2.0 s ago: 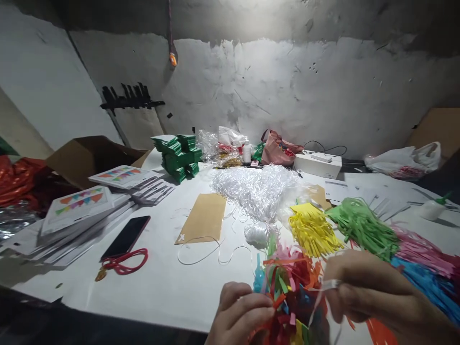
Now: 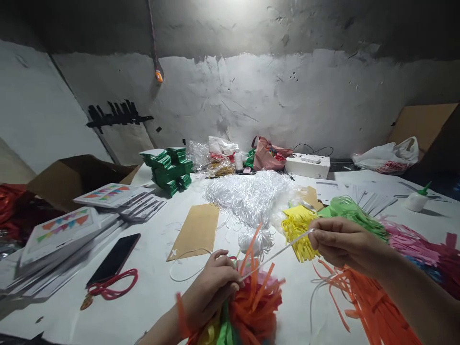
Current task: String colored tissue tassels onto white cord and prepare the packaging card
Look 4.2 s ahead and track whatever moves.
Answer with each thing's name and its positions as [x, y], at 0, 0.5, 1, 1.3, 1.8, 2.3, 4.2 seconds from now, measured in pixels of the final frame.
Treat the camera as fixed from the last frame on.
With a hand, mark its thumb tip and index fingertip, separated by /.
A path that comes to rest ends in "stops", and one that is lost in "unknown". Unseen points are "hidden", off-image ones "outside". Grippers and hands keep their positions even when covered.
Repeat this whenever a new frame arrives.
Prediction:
multicolored tissue tassel bundle: [244, 307] [246, 309] [247, 311] [248, 312] [248, 309] [248, 300] [235, 274]
white tassel cord: [291, 243] [319, 257] [374, 302] [342, 297] [344, 290] [344, 290] hidden
right hand: [313, 234]/[314, 251] [435, 250]/[440, 273] [287, 285]/[275, 260] [259, 295]/[262, 310] [253, 339]/[244, 298] [252, 321]/[246, 306] unknown

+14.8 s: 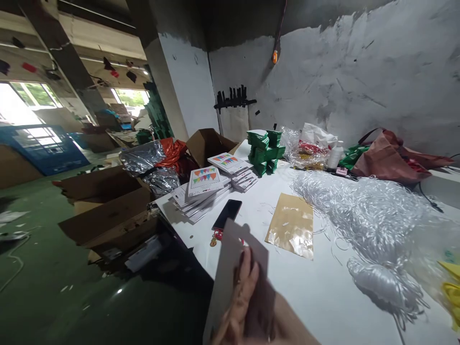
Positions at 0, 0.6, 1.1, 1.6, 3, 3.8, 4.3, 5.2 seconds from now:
white tassel bunting packaging box: [241, 287] [261, 304] [256, 304] [245, 301] outside outside outside outside
left hand: [235, 311]/[244, 265] [249, 288]/[247, 268] [243, 294]/[242, 269] [232, 284]/[229, 268] outside outside outside outside
right hand: outside/[234, 279] [278, 276]/[267, 270] [262, 281]/[261, 291] [282, 231]/[268, 223] outside outside outside outside

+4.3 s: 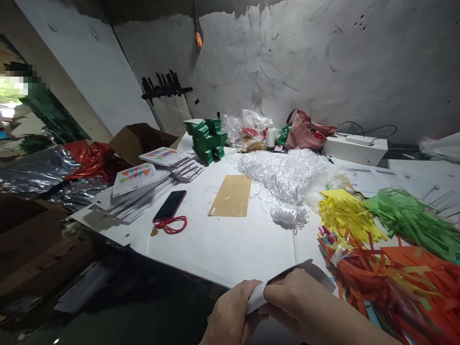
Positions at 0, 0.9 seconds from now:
white tassel bunting packaging box: [273, 299] [263, 275]
left hand: [260, 309]/[262, 286] [238, 265]/[239, 263]
right hand: [266, 308]/[262, 318] [278, 278]/[272, 268]

